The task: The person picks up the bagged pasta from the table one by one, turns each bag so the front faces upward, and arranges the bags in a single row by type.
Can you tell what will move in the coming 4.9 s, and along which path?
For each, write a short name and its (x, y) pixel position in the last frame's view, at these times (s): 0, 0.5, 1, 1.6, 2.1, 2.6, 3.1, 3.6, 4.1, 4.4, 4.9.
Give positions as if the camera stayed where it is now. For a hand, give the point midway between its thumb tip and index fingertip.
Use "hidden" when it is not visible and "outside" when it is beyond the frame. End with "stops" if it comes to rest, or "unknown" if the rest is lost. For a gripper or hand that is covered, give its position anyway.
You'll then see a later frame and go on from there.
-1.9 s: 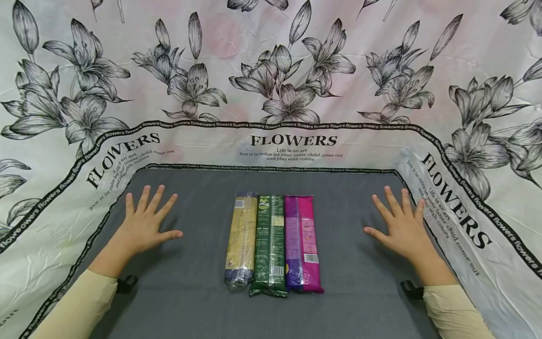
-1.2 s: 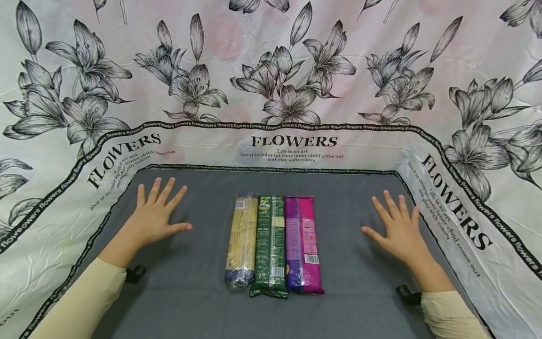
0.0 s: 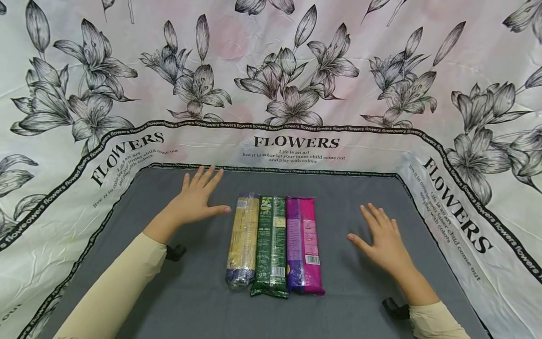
left hand: (232, 189) (248, 189) (266, 191) (283, 193) (294, 194) (299, 197) (299, 201) (301, 206) stops
right hand: (357, 221) (351, 226) (342, 231) (333, 239) (329, 247) (326, 253) (322, 260) (316, 262) (316, 264) (317, 262) (317, 257)

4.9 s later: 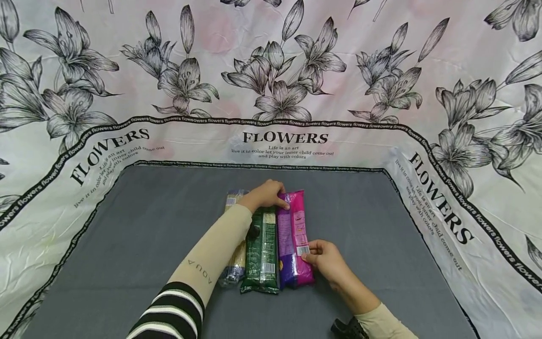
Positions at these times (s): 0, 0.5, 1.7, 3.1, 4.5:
pink and purple pasta bag: (294, 238) (300, 231) (299, 225) (309, 215) (301, 215)
left hand: (291, 201) (294, 192) (296, 190) (309, 179) (300, 180)
right hand: (306, 253) (315, 242) (310, 239) stops

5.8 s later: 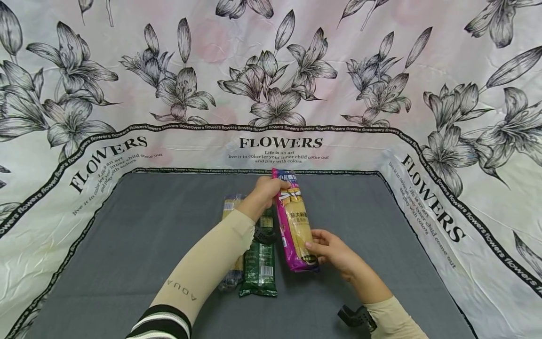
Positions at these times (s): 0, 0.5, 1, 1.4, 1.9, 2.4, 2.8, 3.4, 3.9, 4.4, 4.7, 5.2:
pink and purple pasta bag: (295, 221) (296, 220) (298, 219) (300, 219) (300, 217) (303, 211) (309, 205) (316, 200) (318, 202) stops
left hand: (291, 184) (293, 181) (298, 180) (302, 191) (299, 198) (301, 193) (304, 188) (312, 186) (311, 189) (311, 191) (311, 193) (311, 196)
right hand: (310, 237) (310, 245) (309, 245) (309, 243) (310, 241) (314, 233) (320, 225) (330, 218) stops

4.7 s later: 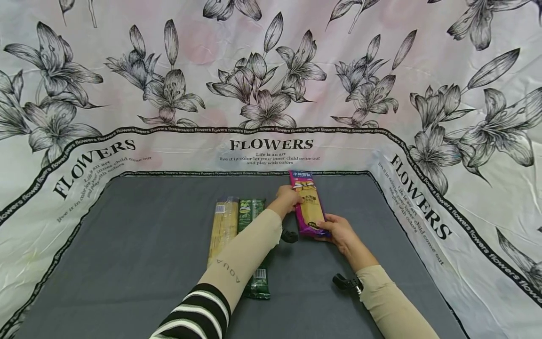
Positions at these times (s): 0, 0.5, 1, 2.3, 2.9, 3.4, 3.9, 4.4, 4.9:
left hand: (303, 193) (303, 196) (303, 196) (278, 186) (265, 195) (255, 200) (252, 199) (253, 201) (254, 203)
right hand: (319, 218) (321, 220) (324, 221) (325, 218) (316, 220) (299, 226) (283, 240) (275, 251) (268, 259)

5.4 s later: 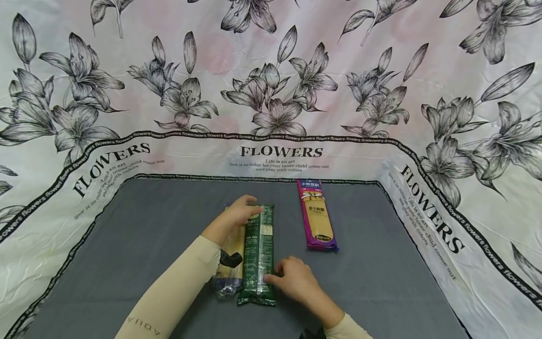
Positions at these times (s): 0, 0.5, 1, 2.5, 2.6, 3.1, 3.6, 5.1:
green pasta bag: (258, 254) (258, 254) (258, 254) (264, 243) (264, 242) (268, 238) (268, 237) (272, 236)
left hand: (265, 203) (264, 200) (262, 210) (262, 199) (262, 198) (260, 193) (261, 192) (265, 199)
right hand: (273, 275) (271, 280) (272, 280) (276, 266) (276, 264) (282, 255) (280, 252) (279, 246)

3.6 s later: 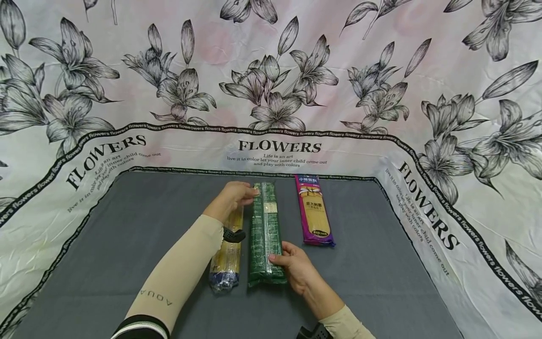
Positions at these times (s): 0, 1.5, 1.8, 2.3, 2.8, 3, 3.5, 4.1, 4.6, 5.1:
green pasta bag: (266, 233) (269, 231) (269, 233) (266, 229) (264, 221) stops
left hand: (259, 188) (263, 194) (267, 194) (265, 195) (262, 190) (265, 188) (271, 189) (274, 187) (268, 188) (265, 190)
right hand: (278, 248) (277, 242) (275, 243) (271, 243) (277, 236) (280, 236) (271, 241) (273, 244) stops

